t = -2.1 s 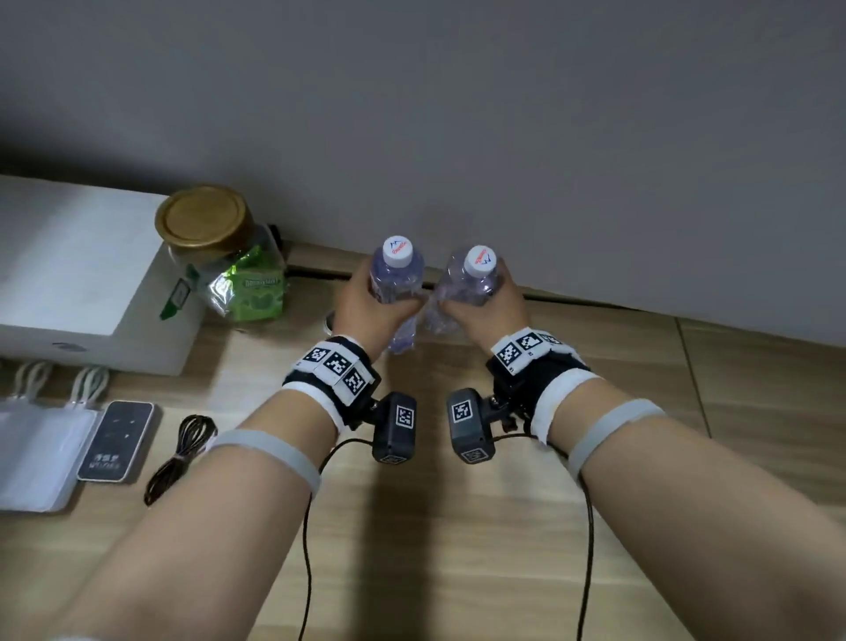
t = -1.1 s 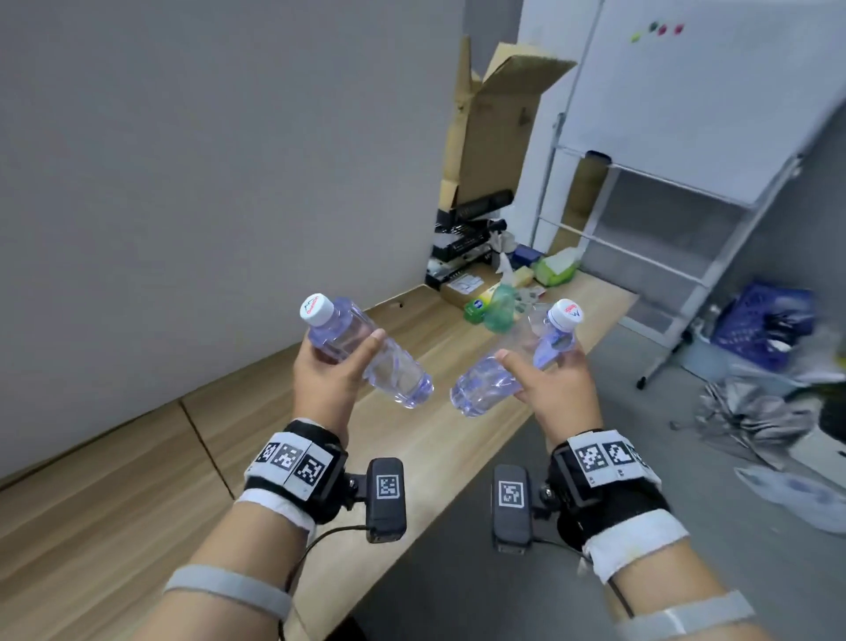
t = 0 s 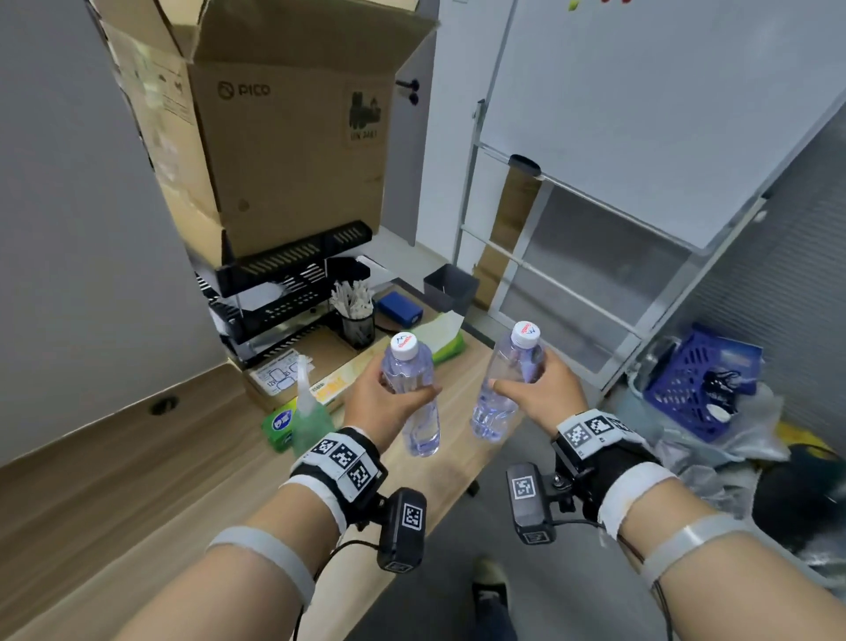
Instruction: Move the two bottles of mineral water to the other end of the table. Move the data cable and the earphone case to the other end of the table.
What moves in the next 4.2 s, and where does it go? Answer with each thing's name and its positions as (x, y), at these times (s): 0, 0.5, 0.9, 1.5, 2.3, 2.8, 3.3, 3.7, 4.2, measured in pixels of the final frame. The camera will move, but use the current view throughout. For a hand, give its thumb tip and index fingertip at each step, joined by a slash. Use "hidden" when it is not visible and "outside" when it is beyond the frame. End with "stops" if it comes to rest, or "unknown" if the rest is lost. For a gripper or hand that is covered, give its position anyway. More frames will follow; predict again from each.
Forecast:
clear water bottle with white cap: (414, 393) (443, 345) (439, 336) (447, 327) (140, 387) (111, 392) (117, 385) stops
clear water bottle with white cap: (508, 382) (481, 324) (471, 324) (470, 315) (211, 310) (187, 352) stops
left hand: (443, 390)/(416, 364) (467, 341)/(436, 330) (467, 343)/(422, 326) (466, 319)/(434, 305) (164, 372)/(93, 365) (130, 379)/(79, 375) (101, 407)/(69, 408) outside unknown
right hand: (492, 384)/(512, 364) (478, 331)/(483, 314) (474, 350)/(486, 325) (466, 313)/(472, 300) (216, 309)/(192, 271) (177, 347)/(183, 328) (168, 371)/(178, 366) outside unknown

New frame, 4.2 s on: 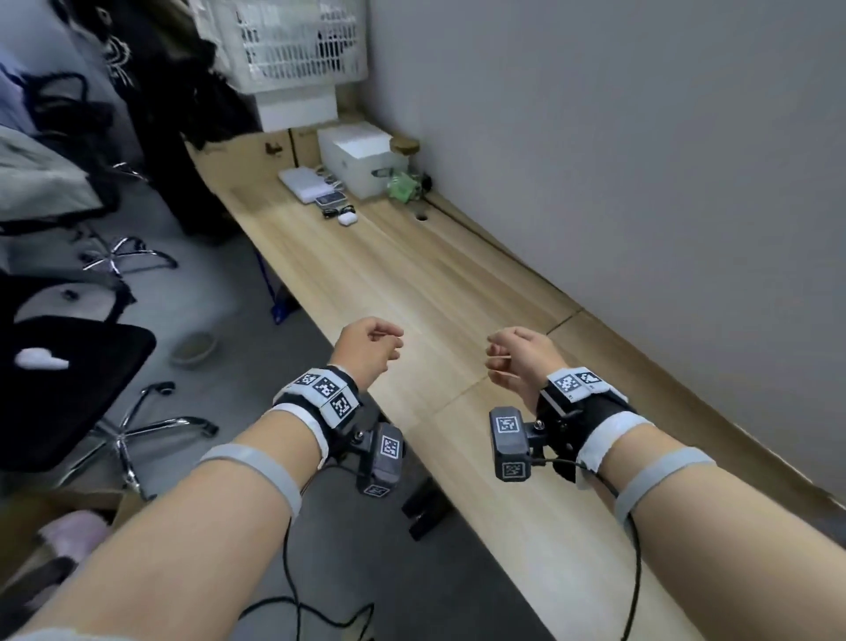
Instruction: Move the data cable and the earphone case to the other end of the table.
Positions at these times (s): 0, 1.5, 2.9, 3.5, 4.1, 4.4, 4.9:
coiled black data cable: (338, 210) (338, 210) (513, 392) outside outside outside outside
white earphone case: (348, 218) (348, 218) (506, 439) outside outside outside outside
left hand: (390, 337)/(401, 336) (323, 210)/(322, 205) (500, 390)/(507, 393) outside outside outside outside
right hand: (492, 341)/(490, 341) (344, 219)/(355, 221) (512, 447)/(524, 456) outside outside outside outside

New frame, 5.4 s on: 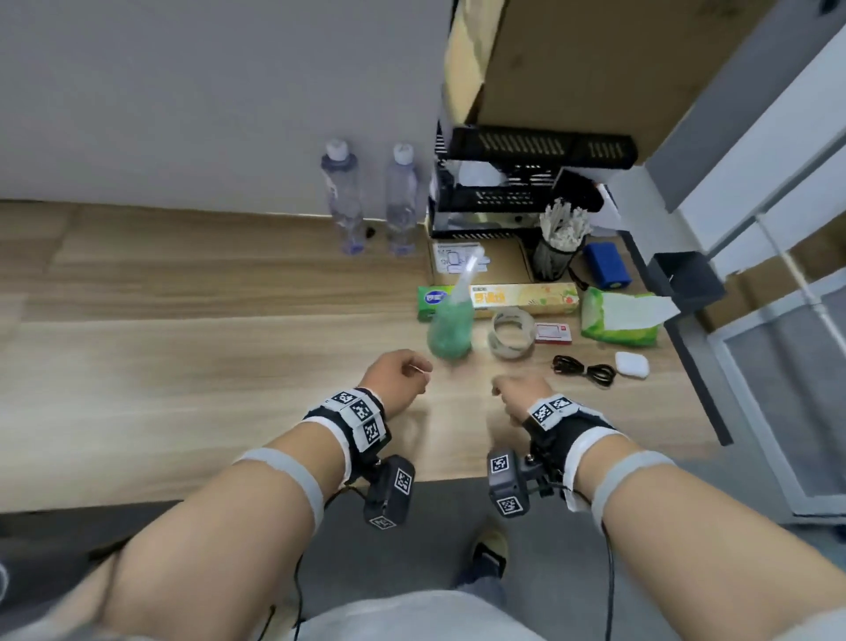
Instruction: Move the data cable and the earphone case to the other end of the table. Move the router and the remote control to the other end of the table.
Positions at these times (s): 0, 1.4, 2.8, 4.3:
left hand: (424, 380)/(433, 376) outside outside outside
right hand: (495, 386)/(493, 398) outside outside outside

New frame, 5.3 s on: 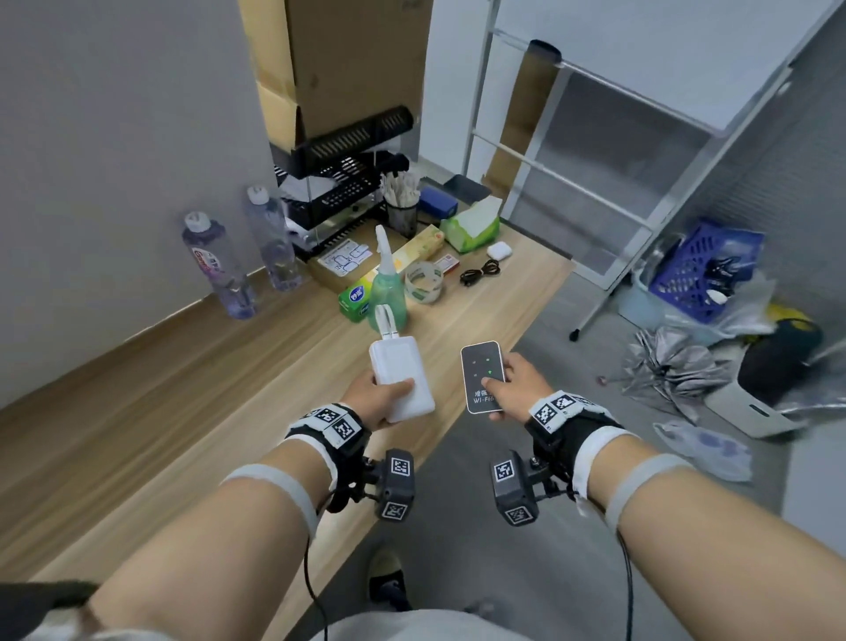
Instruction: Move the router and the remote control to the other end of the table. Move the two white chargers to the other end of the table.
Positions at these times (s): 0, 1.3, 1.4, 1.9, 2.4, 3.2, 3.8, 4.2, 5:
white power bank with loop cable: (400, 377) (516, 275) (514, 273) stops
dark gray remote-like device: (484, 377) (521, 252) (519, 251) (529, 251) stops
left hand: (411, 384)/(405, 376) (528, 272)/(508, 289) (524, 271)/(507, 282) (515, 270)/(493, 281) (507, 283)/(501, 285) outside unknown
right hand: (484, 380)/(487, 362) (521, 255)/(518, 250) (519, 252)/(514, 248) (531, 252)/(536, 248) (516, 245)/(515, 252) (316, 593)/(331, 589) outside unknown

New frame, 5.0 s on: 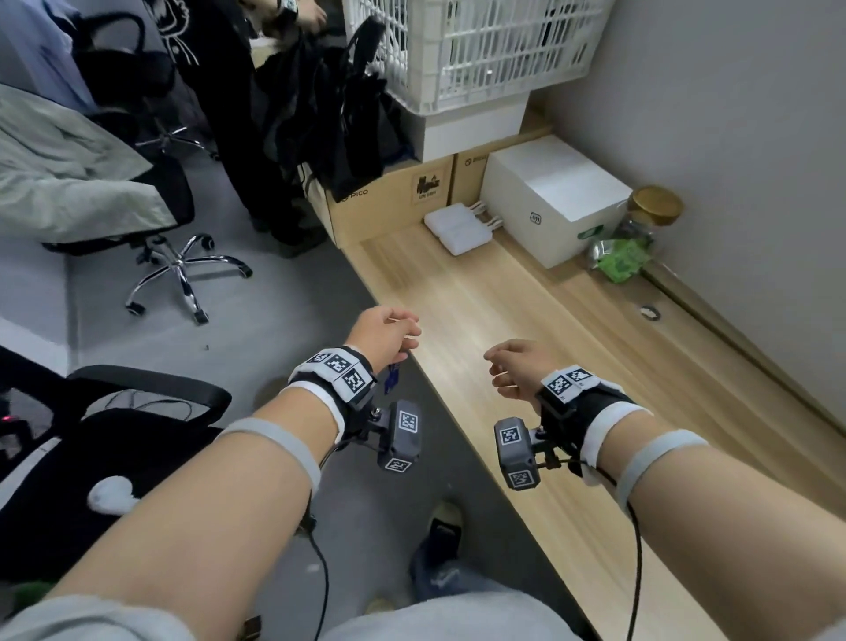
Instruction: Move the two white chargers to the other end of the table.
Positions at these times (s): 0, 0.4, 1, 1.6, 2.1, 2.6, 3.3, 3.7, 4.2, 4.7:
white power bank with loop cable: (449, 221) (449, 221) (449, 221) (453, 216) (466, 239) (599, 346) hidden hidden hidden hidden
white power bank with loop cable: (465, 237) (465, 237) (465, 237) (467, 237) (483, 265) (635, 401) hidden hidden hidden hidden
left hand: (409, 323)/(418, 320) (429, 264)/(437, 263) (446, 239)/(433, 228) (449, 230)/(433, 217) (464, 252)/(447, 243) (595, 364)/(588, 361) unknown
right hand: (489, 358)/(485, 362) (496, 293)/(492, 294) (461, 247)/(498, 245) (448, 240)/(498, 237) (476, 258)/(505, 270) (638, 403)/(641, 406) unknown

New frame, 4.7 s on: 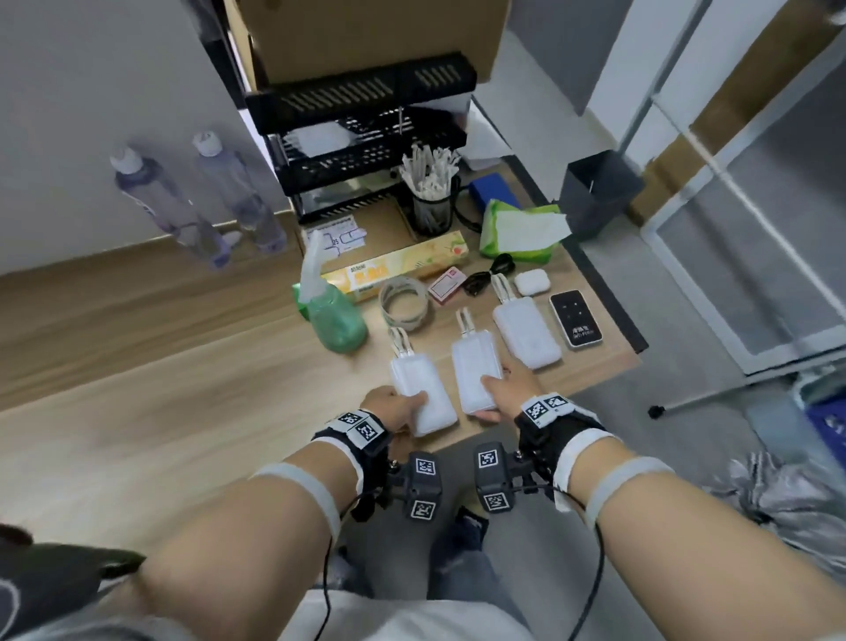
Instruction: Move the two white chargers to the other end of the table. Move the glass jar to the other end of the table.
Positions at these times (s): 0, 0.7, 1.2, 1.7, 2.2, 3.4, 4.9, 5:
white power bank with loop cable: (423, 394) (403, 366) (376, 352) hidden hidden hidden hidden hidden
white power bank with loop cable: (478, 371) (471, 343) (450, 349) hidden hidden hidden hidden hidden
left hand: (429, 394)/(415, 404) (394, 386)/(374, 364) (230, 415)/(232, 401) outside outside outside outside outside
right hand: (483, 382)/(489, 359) (474, 341)/(476, 323) (287, 377)/(281, 382) outside outside outside outside outside

